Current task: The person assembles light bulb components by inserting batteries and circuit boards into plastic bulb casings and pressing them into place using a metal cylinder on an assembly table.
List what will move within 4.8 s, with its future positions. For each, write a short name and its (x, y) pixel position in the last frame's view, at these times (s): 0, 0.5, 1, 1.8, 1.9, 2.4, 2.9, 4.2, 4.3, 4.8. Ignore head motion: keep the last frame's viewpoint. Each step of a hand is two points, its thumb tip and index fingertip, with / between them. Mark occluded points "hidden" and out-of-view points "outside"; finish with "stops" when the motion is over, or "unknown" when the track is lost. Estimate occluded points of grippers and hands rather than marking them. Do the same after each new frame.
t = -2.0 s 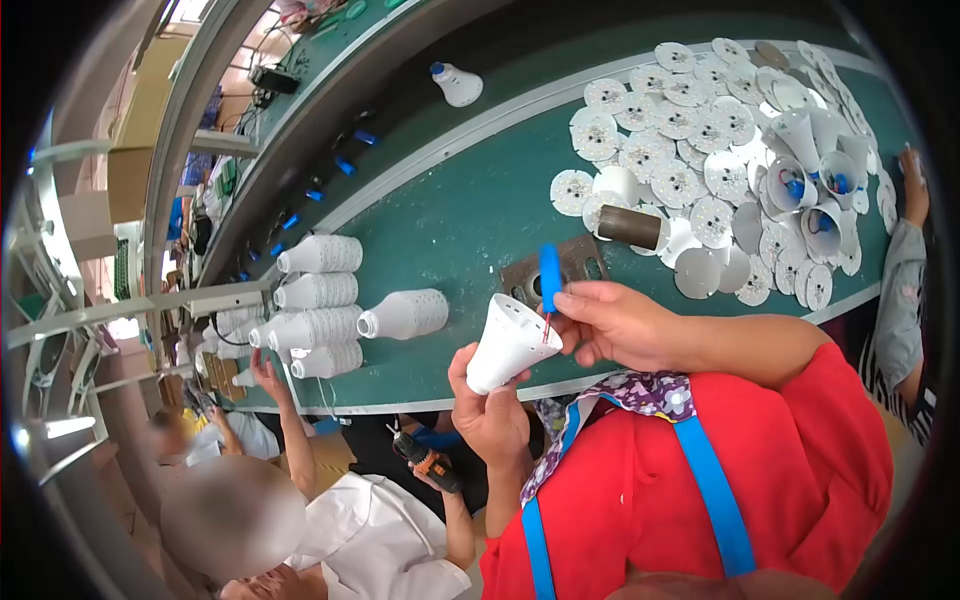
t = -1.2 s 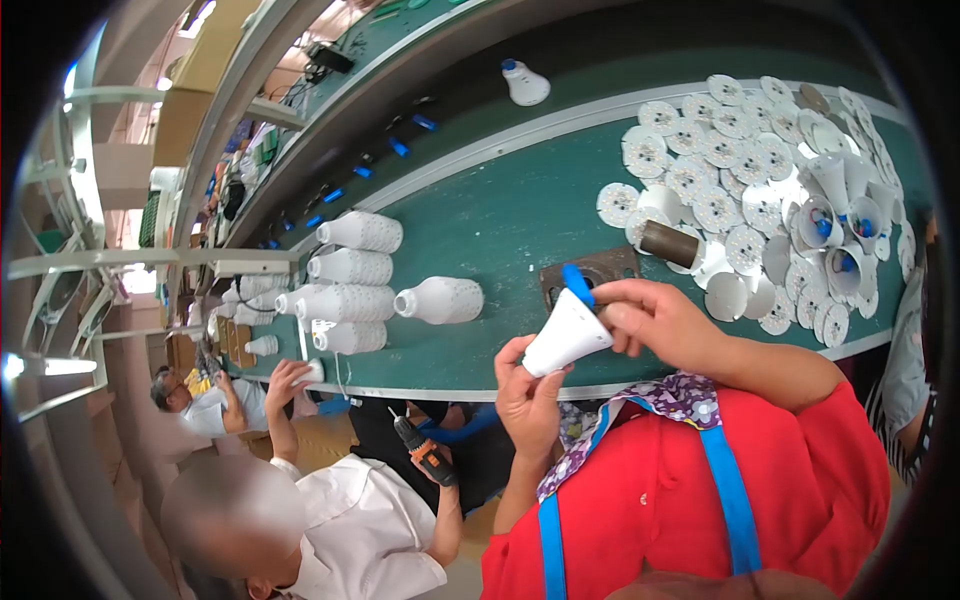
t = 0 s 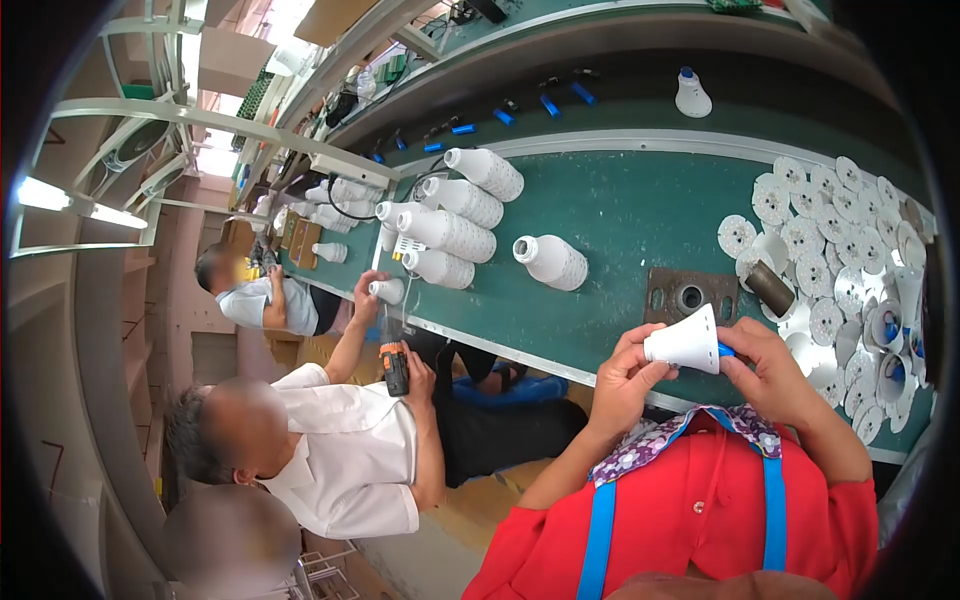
white plastic bulb casing: (686, 342) (669, 351) (699, 324) (673, 292) (672, 288) (689, 293) stops
blue battery with circuit board: (725, 349) (699, 358) (712, 329) (699, 309) (698, 307) (691, 297) stops
dark metal cylinder: (770, 289) (770, 289) (770, 289) (770, 289) (770, 289) (770, 289) (765, 282) (713, 292) (715, 294) (708, 290)
left hand: (663, 364)/(669, 355) (648, 371)/(637, 357) (678, 327)/(677, 299) (676, 305)/(685, 287) (681, 301)/(686, 285) (681, 293)/(683, 277) (683, 296)/(682, 278) (694, 320)/(682, 275) stops
right hand: (726, 368)/(711, 338) (713, 379)/(703, 351) (733, 350)/(729, 329) (703, 316)/(707, 305) (703, 310)/(700, 296) (764, 224)/(768, 190) (765, 304)/(766, 259) (708, 315)/(681, 266) stops

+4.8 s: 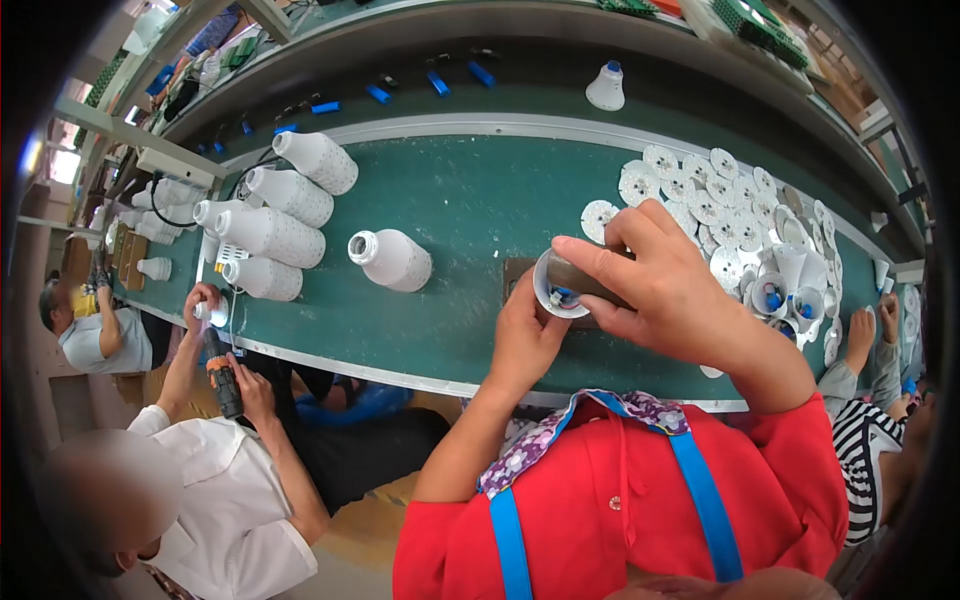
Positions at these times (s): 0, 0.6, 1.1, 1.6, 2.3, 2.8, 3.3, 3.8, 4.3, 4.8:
white plastic bulb casing: (559, 285) (565, 285) (519, 226) (828, 243) hidden hidden hidden hidden hidden hidden
blue battery with circuit board: (562, 294) (565, 288) (571, 256) hidden hidden hidden hidden hidden hidden hidden
dark metal cylinder: (591, 279) (615, 216) (620, 233) stops
blue battery with circuit board: (482, 72) (482, 72) (482, 72) (482, 72) (482, 72) (504, 68) (639, 159) (590, 357) (580, 329) (604, 327)
white plastic bulb casing: (379, 255) (379, 255) (379, 255) (379, 255) (379, 255) (379, 255) (379, 255) (379, 255) (379, 255) (358, 256)
left hand: (575, 305)/(560, 261) (567, 308)/(555, 276) (539, 252)/(533, 219) (678, 319)/(676, 271) (589, 166)/(567, 141) (523, 71)/(490, 76) (620, 168)/(635, 178) (561, 372)/(570, 358) (386, 256)/(365, 218) (342, 263)/(319, 237)
right hand: (601, 302)/(571, 253) (616, 230)/(621, 192) (632, 241)/(631, 195) (822, 256)/(838, 235) (841, 299)/(838, 293) (863, 319)/(872, 313) (743, 168)/(719, 149) (627, 296)/(610, 290) (594, 318)/(579, 311) (604, 305)/(587, 310)

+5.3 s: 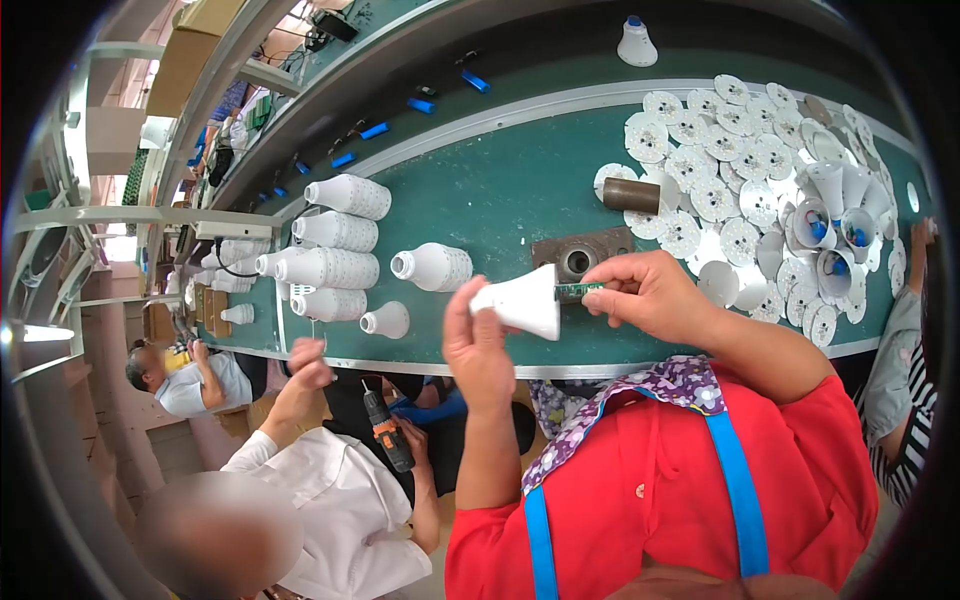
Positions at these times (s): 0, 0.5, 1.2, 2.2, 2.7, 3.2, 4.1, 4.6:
blue battery with circuit board: (579, 291) (637, 335) (641, 337) hidden hidden (603, 270) (594, 310) (569, 318)
white plastic bulb casing: (522, 301) (586, 313) (589, 318) (581, 308) (568, 306) (541, 325) (560, 317) (549, 336)
left hand: (485, 306)/(475, 281) (577, 342)/(558, 299) (577, 347)/(562, 309) (565, 346)/(534, 306) (540, 334)/(546, 316) (522, 359)/(521, 333) (539, 338)/(541, 328) (527, 341)/(526, 325)
right hand: (591, 301)/(583, 295) (606, 316)/(595, 324) (611, 317)/(602, 330) (597, 319)/(585, 311) (585, 332)/(579, 314) (595, 271)/(578, 312) (603, 330)/(589, 299) (589, 352)/(574, 325)

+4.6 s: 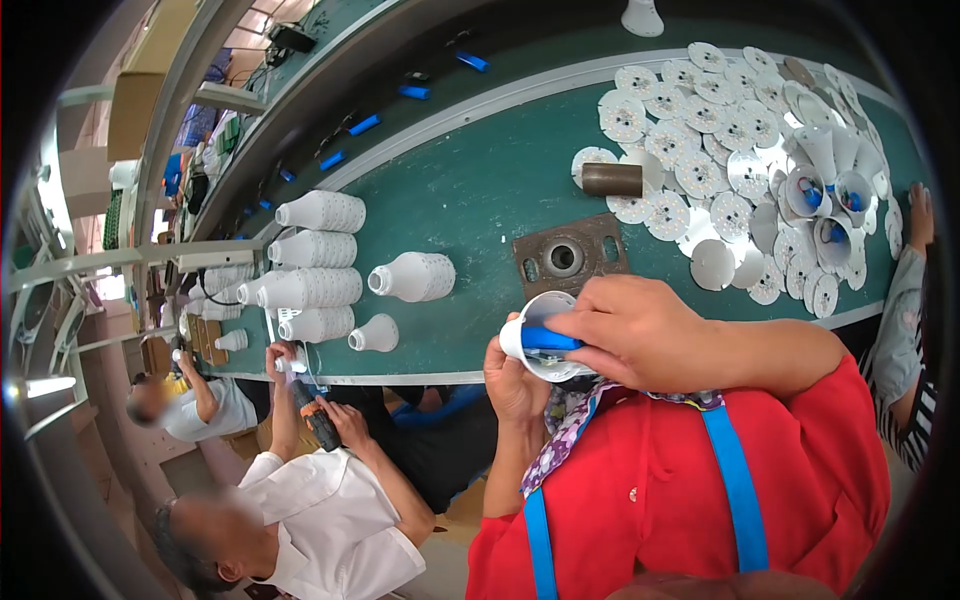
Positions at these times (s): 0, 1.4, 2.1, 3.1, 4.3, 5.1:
dark metal cylinder: (612, 180) (612, 180) (608, 179) (580, 247) (563, 245) (556, 245)
blue battery with circuit board: (549, 337) hidden (550, 261) (558, 275) (549, 273) (549, 277)
white plastic bulb casing: (540, 336) (535, 254) (552, 261) (541, 258) stops
left hand: (516, 347)/(514, 330) (535, 268)/(536, 249) (533, 264)/(535, 242) (531, 259)/(535, 244) (497, 259)/(534, 247) (499, 256)/(536, 245)
right hand: (580, 358)/(560, 332) (573, 279)/(567, 263) (600, 164)/(592, 136) (579, 277)/(525, 229) (558, 280)/(486, 243) (567, 270)/(507, 239)

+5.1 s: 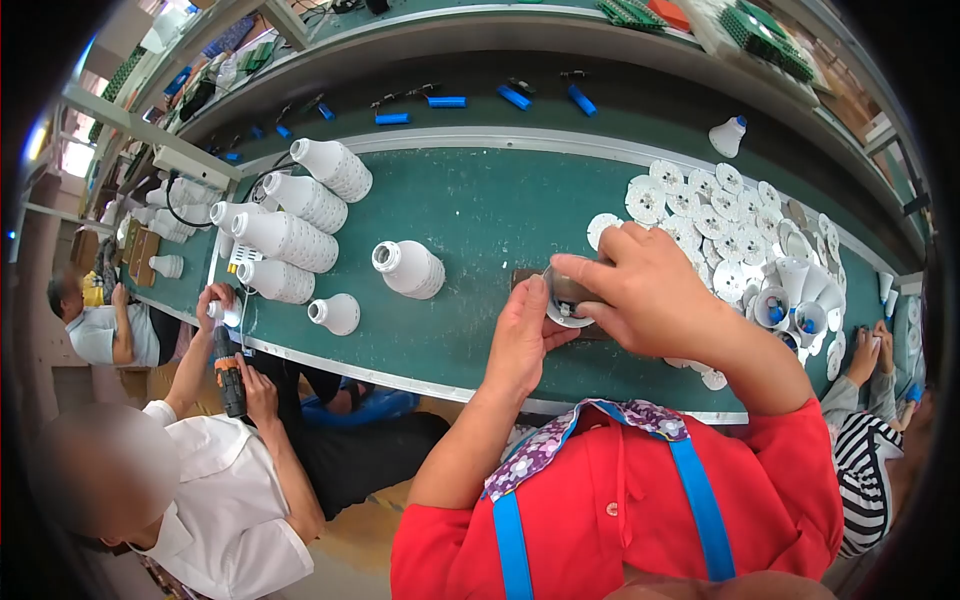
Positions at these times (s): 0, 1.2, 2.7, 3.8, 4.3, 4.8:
dark metal cylinder: (579, 285) (637, 270) (642, 276) stops
blue battery with circuit board: (567, 310) (594, 270) hidden hidden hidden hidden
white plastic bulb casing: (566, 297) (539, 265) hidden hidden hidden hidden
blue battery with circuit board: (582, 99) (582, 99) (582, 99) (563, 330) (605, 344) (590, 332)
left hand: (534, 276)/(559, 279) (495, 251)/(531, 231) (606, 289)/(619, 287) (549, 340)/(558, 328) (398, 273)/(369, 240) (394, 269)/(382, 246)
right hand: (600, 307)/(568, 261) (642, 289)/(644, 245) (754, 160)/(754, 152) (590, 319)/(569, 305) (575, 312)/(558, 320) (562, 283)/(543, 292)

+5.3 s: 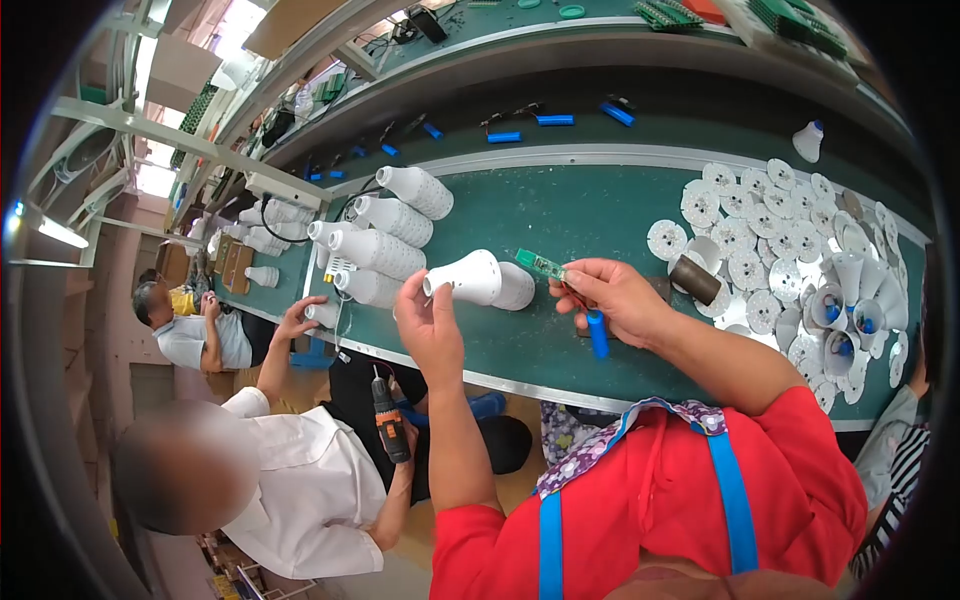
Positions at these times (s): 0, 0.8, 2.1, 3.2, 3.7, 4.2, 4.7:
blue battery with circuit board: (594, 322) (630, 373) hidden (632, 313) (644, 321) (625, 335) (648, 326)
white plastic bulb casing: (466, 279) (580, 336) (588, 338) (562, 345) (577, 336) (567, 365) (596, 364)
left hand: (441, 286)/(424, 270) (554, 346)/(534, 314) (563, 361)/(558, 350) (545, 365)/(553, 352) (562, 353)/(567, 340) (541, 357)/(553, 338) (582, 356)/(584, 336)
right hand: (570, 272)/(556, 278) (598, 347)/(584, 352) (608, 360)/(590, 346) (617, 314)/(599, 341) (640, 355)/(625, 322) (618, 375)/(606, 348) (647, 375)/(643, 355)

